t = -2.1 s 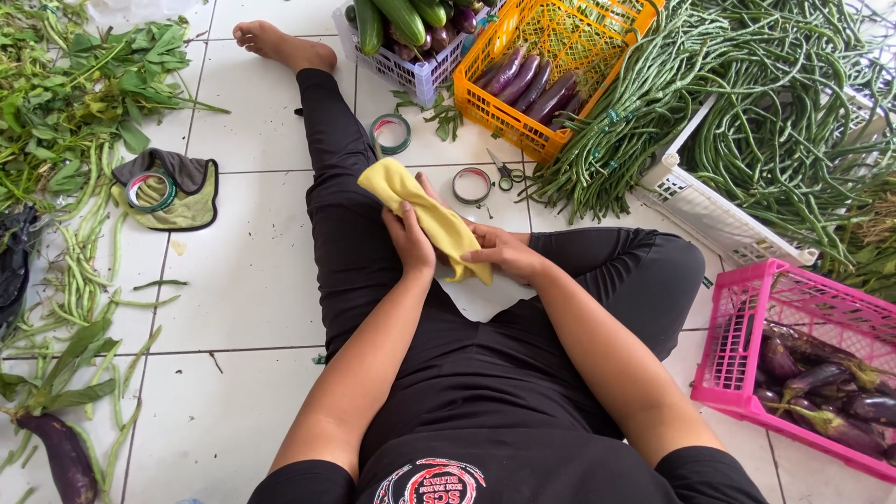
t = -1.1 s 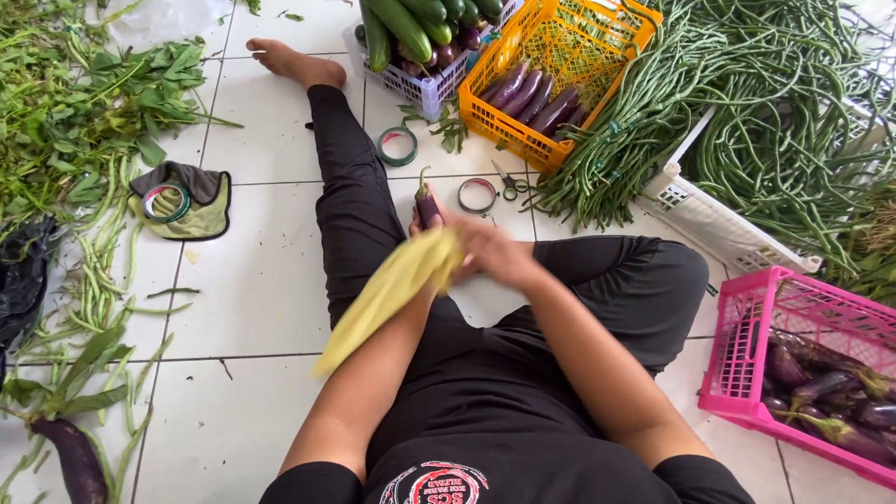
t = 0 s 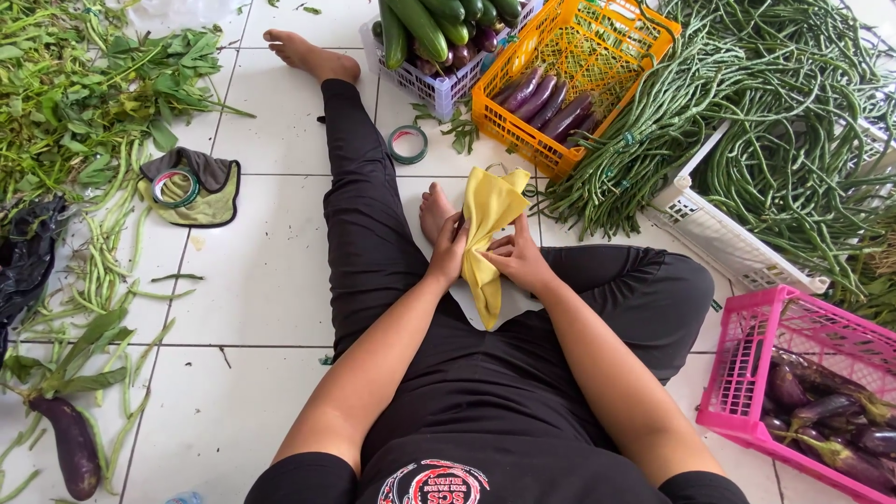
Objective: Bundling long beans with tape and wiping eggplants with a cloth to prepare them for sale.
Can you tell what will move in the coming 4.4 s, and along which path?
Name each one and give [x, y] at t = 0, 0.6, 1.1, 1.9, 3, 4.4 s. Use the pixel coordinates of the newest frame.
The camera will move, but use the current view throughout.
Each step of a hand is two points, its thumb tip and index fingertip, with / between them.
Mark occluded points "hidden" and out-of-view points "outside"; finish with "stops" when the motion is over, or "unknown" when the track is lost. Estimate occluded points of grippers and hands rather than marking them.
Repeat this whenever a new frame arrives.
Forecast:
yellow cloth: [489, 231] [513, 232] [522, 201] [501, 211] [471, 230] [487, 223]
purple eggplant: [467, 225] [484, 228] [465, 223] [464, 247] [482, 260] [503, 264]
left hand: [470, 219]/[467, 209] [481, 226]/[484, 222] [455, 222]/[467, 217] [460, 218]/[458, 209] [477, 233]/[471, 225] [483, 244]/[475, 220]
right hand: [481, 255]/[506, 208] [519, 218]/[519, 216] [503, 229]/[510, 221] [497, 254]/[494, 229] [510, 234]/[502, 214] [502, 251]/[495, 239]

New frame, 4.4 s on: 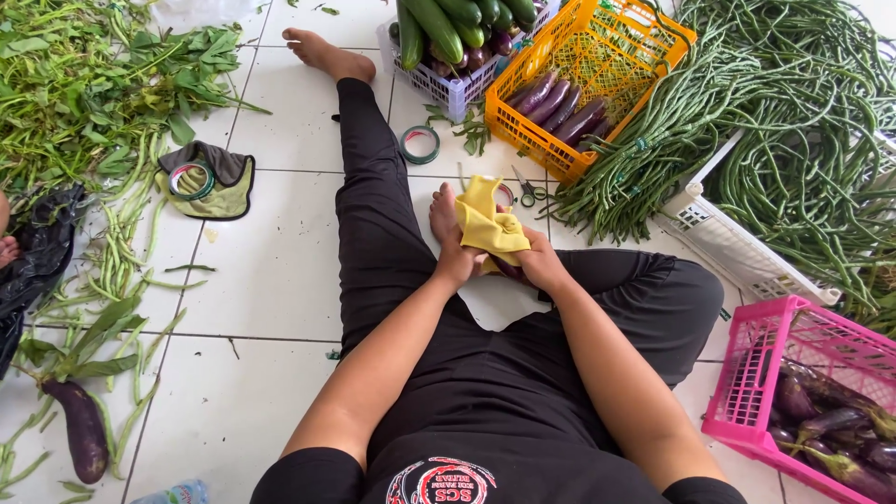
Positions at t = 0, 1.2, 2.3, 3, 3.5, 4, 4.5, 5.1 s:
yellow cloth: [489, 221] [514, 216] [546, 202] [541, 211] [503, 219] [501, 224] [523, 226] [528, 228]
purple eggplant: [504, 263] [478, 232] [506, 259] [512, 254] [482, 258] [490, 260] [497, 263] [502, 243]
left hand: [484, 242]/[478, 219] [474, 219]/[479, 218] [502, 229]/[510, 226] [504, 233]/[515, 225] [476, 211]/[465, 200] [464, 202]/[470, 207] [478, 221]/[473, 216] [472, 212]/[445, 192]
right hand: [503, 250]/[497, 238] [508, 234]/[518, 210] [526, 228]/[536, 215] [532, 223]/[539, 212] [496, 256]/[500, 237] [494, 258]/[501, 245] [518, 240]/[517, 231] [523, 227]/[528, 217]

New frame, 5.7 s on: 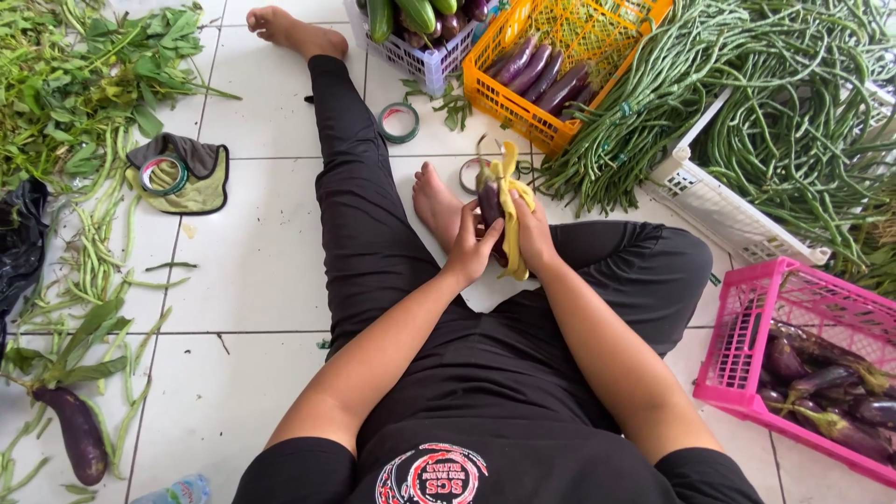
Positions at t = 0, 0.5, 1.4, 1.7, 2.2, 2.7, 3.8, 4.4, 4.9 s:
yellow cloth: [514, 210] [501, 232] [506, 259] [523, 251] [538, 175] [518, 168] [471, 195] [582, 227] [697, 337]
purple eggplant: [491, 210] [476, 213] [479, 233] [501, 239] [515, 162] [500, 148] [523, 97] [536, 126] [536, 126]
left hand: [501, 219]/[485, 199] [486, 220]/[457, 186] [482, 203]/[472, 207] [519, 223]/[505, 216] [520, 164]/[516, 166] [491, 159]/[500, 152] [517, 128]/[510, 111] [596, 210]/[599, 211] [701, 320]/[684, 334]
right hand: [514, 193]/[511, 192] [514, 196]/[500, 202] [492, 218]/[494, 241] [527, 209]/[520, 225] [534, 177]/[528, 178] [505, 174]/[504, 174] [468, 212]/[469, 203] [572, 233]/[594, 213] [749, 367]/[759, 353]

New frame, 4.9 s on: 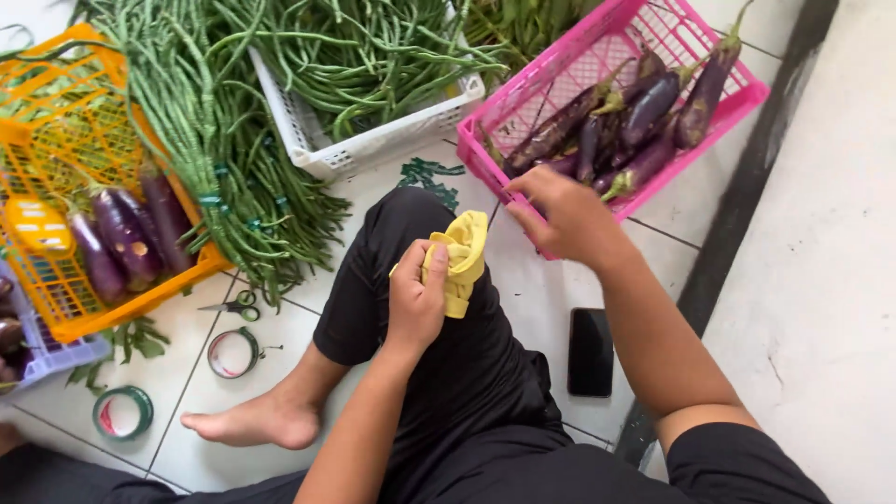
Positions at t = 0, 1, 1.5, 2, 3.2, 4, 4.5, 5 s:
yellow cloth: [461, 258] [461, 250] [459, 250] [467, 275] [354, 234] [381, 378] outside outside
long purple eggplant: [512, 174] [523, 170] [531, 179] [493, 138] [220, 388] [270, 354] outside [449, 489]
left hand: [445, 247]/[453, 263] [431, 243]/[451, 254] [429, 245]/[449, 252] [446, 243]/[427, 199] [287, 350]/[214, 326] [274, 497]/[214, 420] [235, 377]/[281, 362] outside
right hand: [515, 214]/[509, 189] [522, 182]/[524, 162] [525, 178]/[532, 151] [483, 150]/[491, 104] [387, 215]/[357, 198] [360, 395]/[338, 358] outside outside/[395, 491]

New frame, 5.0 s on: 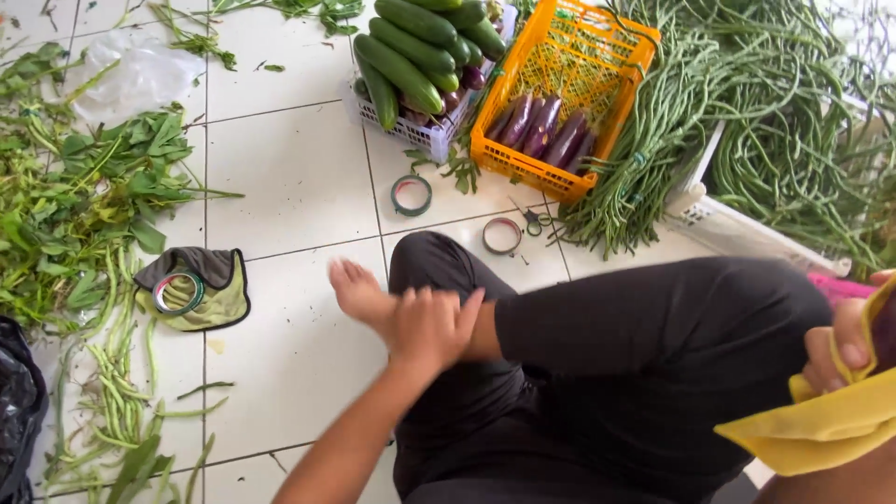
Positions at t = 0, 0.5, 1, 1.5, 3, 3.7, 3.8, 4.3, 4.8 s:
yellow cloth: [819, 417] [680, 280] [598, 146] [499, 107] [465, 155] [494, 137] [505, 136] [474, 168] [516, 167]
long purple eggplant: [883, 329] [630, 178] [494, 135] [501, 159] [453, 112] [485, 118] [493, 133] [447, 114] [477, 142]
left hand: [474, 291]/[446, 316] [527, 258]/[537, 251] [497, 121]/[508, 131] [487, 141]/[496, 129] [431, 133]/[448, 117] [473, 141]/[479, 129] [487, 142]/[490, 130] [434, 126]/[442, 114] [470, 129]/[475, 120]
right hand: outside/[874, 301] [669, 252]/[647, 253] [597, 132]/[590, 126] [496, 127]/[506, 81] [469, 177]/[461, 134] [499, 144]/[497, 114] [506, 140]/[508, 110] [459, 176]/[463, 143] [524, 133]/[517, 137]

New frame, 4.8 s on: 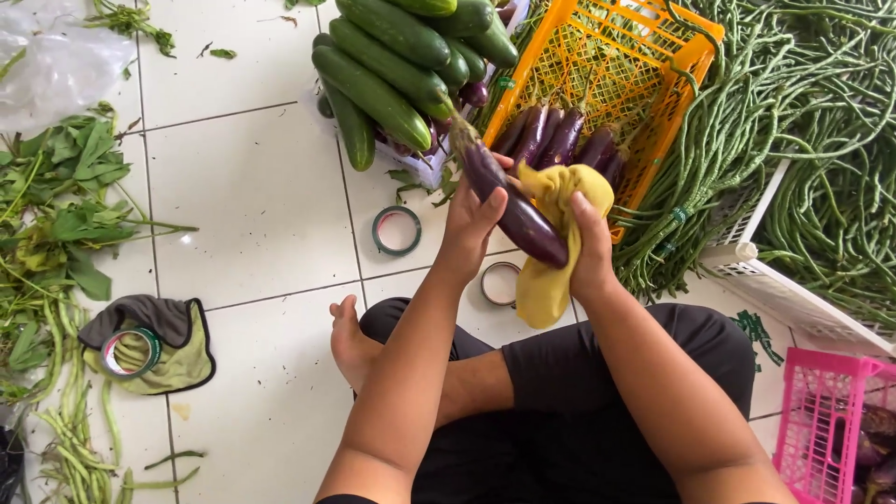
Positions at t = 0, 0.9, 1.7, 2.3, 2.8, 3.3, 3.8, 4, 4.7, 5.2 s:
yellow cloth: [557, 235] [539, 262] [522, 195] [572, 190] [498, 227] [604, 201] [567, 214] [586, 200] [556, 194] [522, 249]
long purple eggplant: [507, 203] [524, 189] [506, 179] [546, 189] [436, 156] [544, 200] [537, 209] [518, 190] [504, 186] [493, 160]
left hand: [500, 191]/[504, 160] [564, 232]/[550, 184] [499, 183]/[509, 158] [546, 195]/[554, 168] [443, 166]/[431, 145] [553, 204]/[550, 195] [558, 215]/[539, 195] [522, 171]/[517, 187] [548, 180]/[541, 201] [508, 168]/[508, 199]
right hand: [576, 192]/[562, 187] [583, 165]/[545, 191] [521, 214]/[525, 154] [581, 186]/[594, 127] [501, 228]/[503, 179] [633, 180]/[614, 167] [593, 161]/[586, 172] [583, 186]/[584, 192] [561, 174]/[546, 161] [541, 186]/[525, 216]

